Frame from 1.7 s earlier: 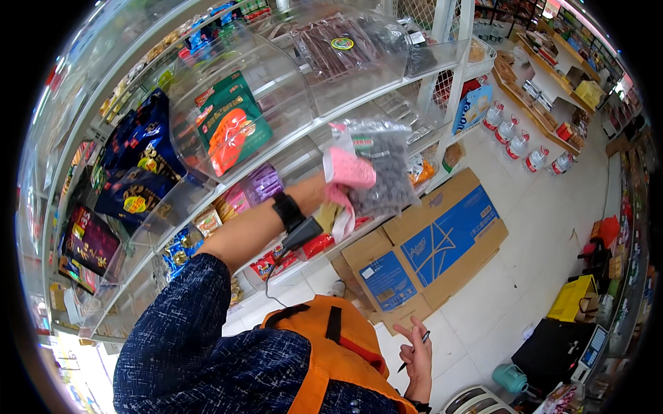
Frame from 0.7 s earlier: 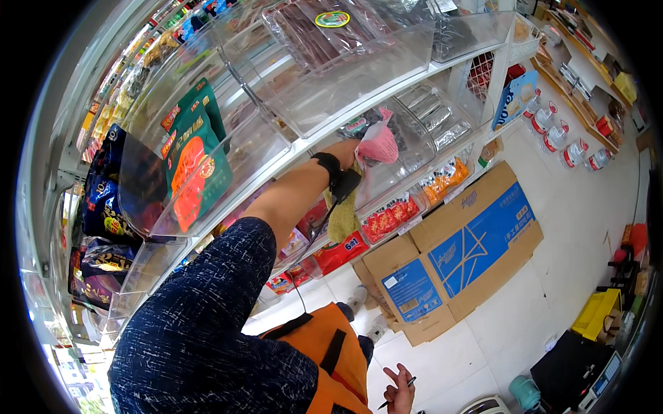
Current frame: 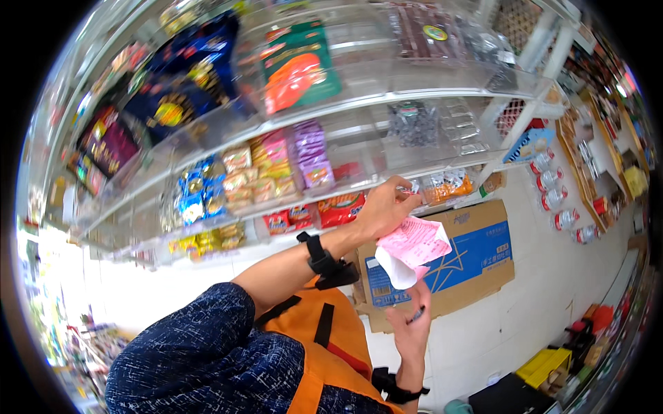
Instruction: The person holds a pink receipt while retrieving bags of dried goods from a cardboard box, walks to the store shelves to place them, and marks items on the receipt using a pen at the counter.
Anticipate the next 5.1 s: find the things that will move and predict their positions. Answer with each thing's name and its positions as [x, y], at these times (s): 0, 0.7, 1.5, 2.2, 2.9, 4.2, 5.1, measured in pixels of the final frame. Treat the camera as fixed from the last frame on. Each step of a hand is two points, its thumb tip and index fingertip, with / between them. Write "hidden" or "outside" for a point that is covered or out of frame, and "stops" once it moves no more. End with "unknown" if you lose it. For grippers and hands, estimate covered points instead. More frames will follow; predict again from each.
pink receipt with white backing paper: [413, 246] [163, 267] [93, 317] [79, 323] [76, 326] [88, 355] [94, 366]
black pen: [416, 315] [184, 275] [92, 300] [77, 309] [74, 316] [80, 340] [87, 358]
olive-green cloth: [285, 236] [181, 315] [112, 334] [92, 340] [84, 336] [91, 353] [91, 356]
left hand: [415, 198]/[405, 188] [148, 279]/[166, 276] [97, 323]/[97, 319] [81, 328]/[83, 326] [77, 330]/[78, 328] [88, 356]/[89, 354] [92, 365]/[94, 363]
right hand: [382, 310]/[411, 278] [167, 266]/[171, 261] [96, 314]/[96, 309] [79, 317]/[80, 316] [75, 322]/[77, 321] [82, 346]/[84, 345] [89, 360]/[91, 362]

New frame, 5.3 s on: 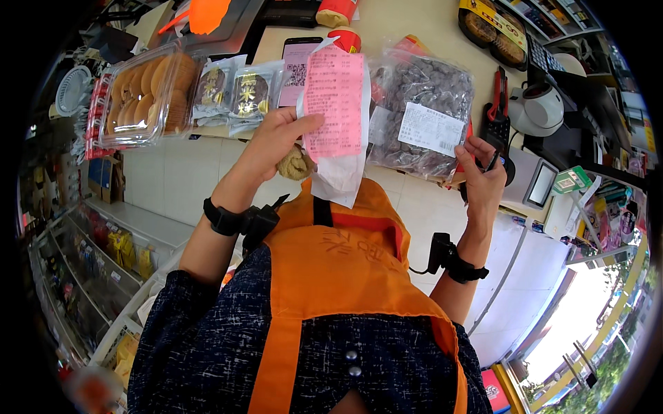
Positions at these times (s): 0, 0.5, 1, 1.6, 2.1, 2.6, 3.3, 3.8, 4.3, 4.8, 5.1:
pink receipt with white backing paper: [336, 112] [336, 113] [325, 107] [331, 106] [329, 104] [329, 102] [336, 99] [336, 97] [340, 96] [352, 97] [366, 101]
black pen: [492, 161] [489, 164] [475, 191] [444, 215] [438, 214] [426, 216] [427, 201] [424, 195] [432, 209] [465, 208] [417, 160]
clear bag of dark dried fruit: [427, 114] [427, 114] [427, 114] [426, 113] [424, 111] [424, 112] [416, 112] [412, 114] [413, 117] [394, 108] [394, 108]
left hand: [320, 117]/[326, 125] [323, 119]/[327, 126] [313, 114]/[319, 119] [316, 113]/[323, 116] [313, 112]/[322, 115] [314, 111]/[323, 114] [319, 112]/[328, 111] [320, 113]/[331, 112] [322, 111]/[334, 110] [332, 113]/[346, 112] [345, 121]/[358, 122]
right hand: [459, 148]/[471, 140] [458, 149]/[470, 140] [450, 170]/[457, 173] [443, 175]/[430, 186] [442, 174]/[430, 179] [450, 170]/[436, 166] [458, 157]/[445, 172] [460, 150]/[449, 169] [454, 164]/[435, 161] [515, 188]/[459, 179] [398, 145]/[396, 132]

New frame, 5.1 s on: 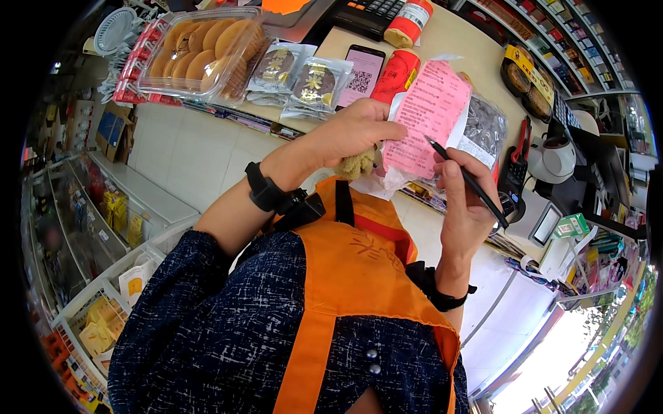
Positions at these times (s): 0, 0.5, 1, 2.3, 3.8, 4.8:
pink receipt with white backing paper: [428, 120] [427, 116] [410, 113] [366, 104] [336, 105] [459, 141]
black pen: [466, 180] [442, 171] [471, 204] [500, 169] [540, 265] [357, 253]
olive-green cloth: [356, 164] [359, 168] [348, 157] [325, 154] [302, 162] hidden
clear bag of dark dried fruit: [481, 129] [481, 129] [481, 129] [468, 142] [505, 220] [433, 141]
left hand: [408, 132]/[414, 136] [406, 136]/[415, 137] [392, 124]/[397, 129] [347, 113]/[356, 108] [312, 115]/[314, 86] [377, 131]/[399, 134]
right hand: [455, 164]/[452, 153] [417, 151]/[421, 141] [457, 181]/[447, 178] [465, 166]/[491, 168] [518, 239]/[531, 224] [370, 212]/[377, 174]

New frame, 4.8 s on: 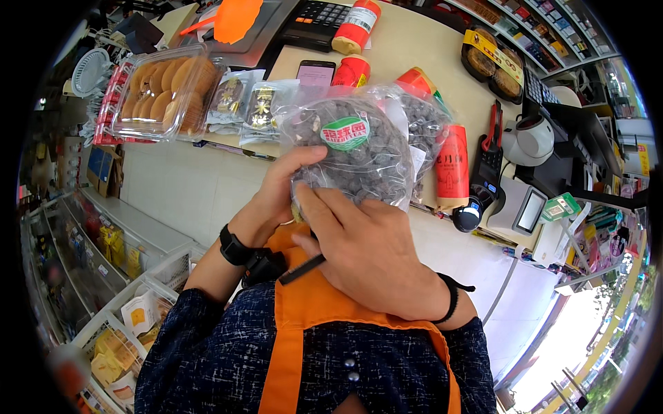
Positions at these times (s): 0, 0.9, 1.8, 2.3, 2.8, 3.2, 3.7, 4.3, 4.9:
pink receipt with white backing paper: [406, 140] [277, 102] [91, 210] [71, 196] [62, 190] [59, 187] [58, 192] [63, 226] [62, 223]
black pen: [305, 269] [447, 150] [76, 239] [83, 241] [69, 192] [65, 169] hidden hidden hidden
olive-green cloth: hidden hidden [125, 272] hidden hidden hidden [62, 187] [61, 220] [60, 217]
clear bag of dark dried fruit: [347, 150] [243, 175] [98, 250] hidden hidden hidden hidden [48, 219] [54, 225]
clear bag of dark dried fruit: [425, 129] [410, 134] [108, 190] [92, 227] [84, 200] [68, 180] [64, 173] [60, 221] [67, 229]
left hand: [317, 147]/[346, 144] [204, 151]/[244, 128] [93, 245]/[104, 218] [87, 230]/[92, 212] [67, 208]/[76, 197] [56, 189]/[65, 177] [55, 197]/[62, 189] [60, 232]/[65, 225] unknown
right hand: [315, 228]/[314, 190] [429, 144]/[433, 153] [77, 216]/[90, 211] [85, 246]/[80, 237] [79, 189]/[90, 186] [59, 176]/[67, 174] [58, 170]/[62, 173] [56, 222]/[59, 222] [68, 227]/[68, 229]

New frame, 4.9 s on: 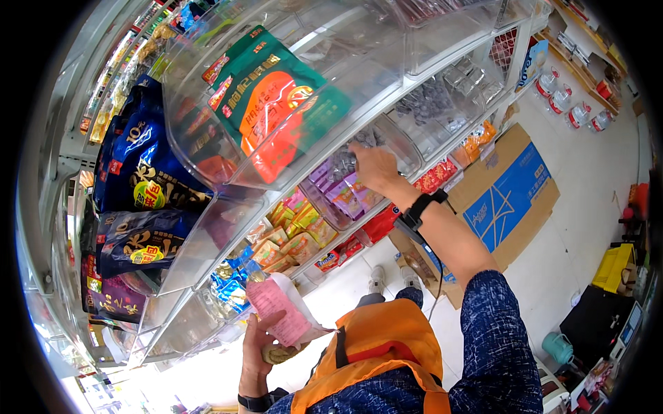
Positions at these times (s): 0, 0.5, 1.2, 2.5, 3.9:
pink receipt with white backing paper: [278, 307] [292, 297] [289, 292] [273, 293] [351, 233]
olive-green cloth: [276, 348] [293, 342] [290, 337] [282, 341] hidden
clear bag of dark dried fruit: [358, 153] [359, 151] hidden hidden [377, 308]
right hand: [361, 162]/[360, 150] [334, 180]/[357, 184] [365, 136]/[363, 137] [330, 119]/[332, 112] [417, 294]/[389, 276]

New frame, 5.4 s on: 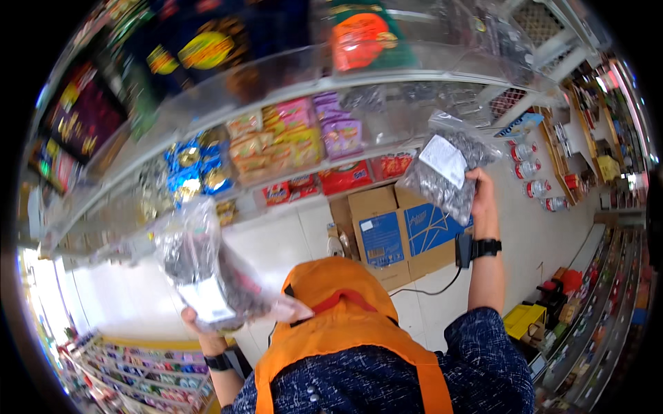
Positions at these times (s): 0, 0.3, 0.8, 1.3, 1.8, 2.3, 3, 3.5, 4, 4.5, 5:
pink receipt with white backing paper: [287, 308] [263, 324] [239, 344] hidden hidden hidden hidden hidden outside [93, 397] [77, 376]
olive-green cloth: hidden [228, 344] [251, 383] hidden hidden hidden hidden hidden outside [99, 406] [81, 385]
clear bag of dark dried fruit: [449, 168] [278, 279] [157, 303] outside outside outside outside outside hidden hidden [63, 359]
clear bag of dark dried fruit: [207, 269] [204, 273] [185, 352] hidden hidden hidden hidden hidden [108, 413] [88, 395] [72, 373]
left hand: [188, 311]/[199, 277] [203, 324]/[214, 292] [203, 375]/[201, 342] outside outside outside outside outside outside [93, 403]/[91, 395] [76, 381]/[75, 374]
right hand: [469, 174]/[459, 162] [350, 238]/[312, 209] [149, 223]/[164, 253] outside outside outside outside outside [94, 407]/[87, 392] [76, 376]/[71, 364] [67, 355]/[65, 343]

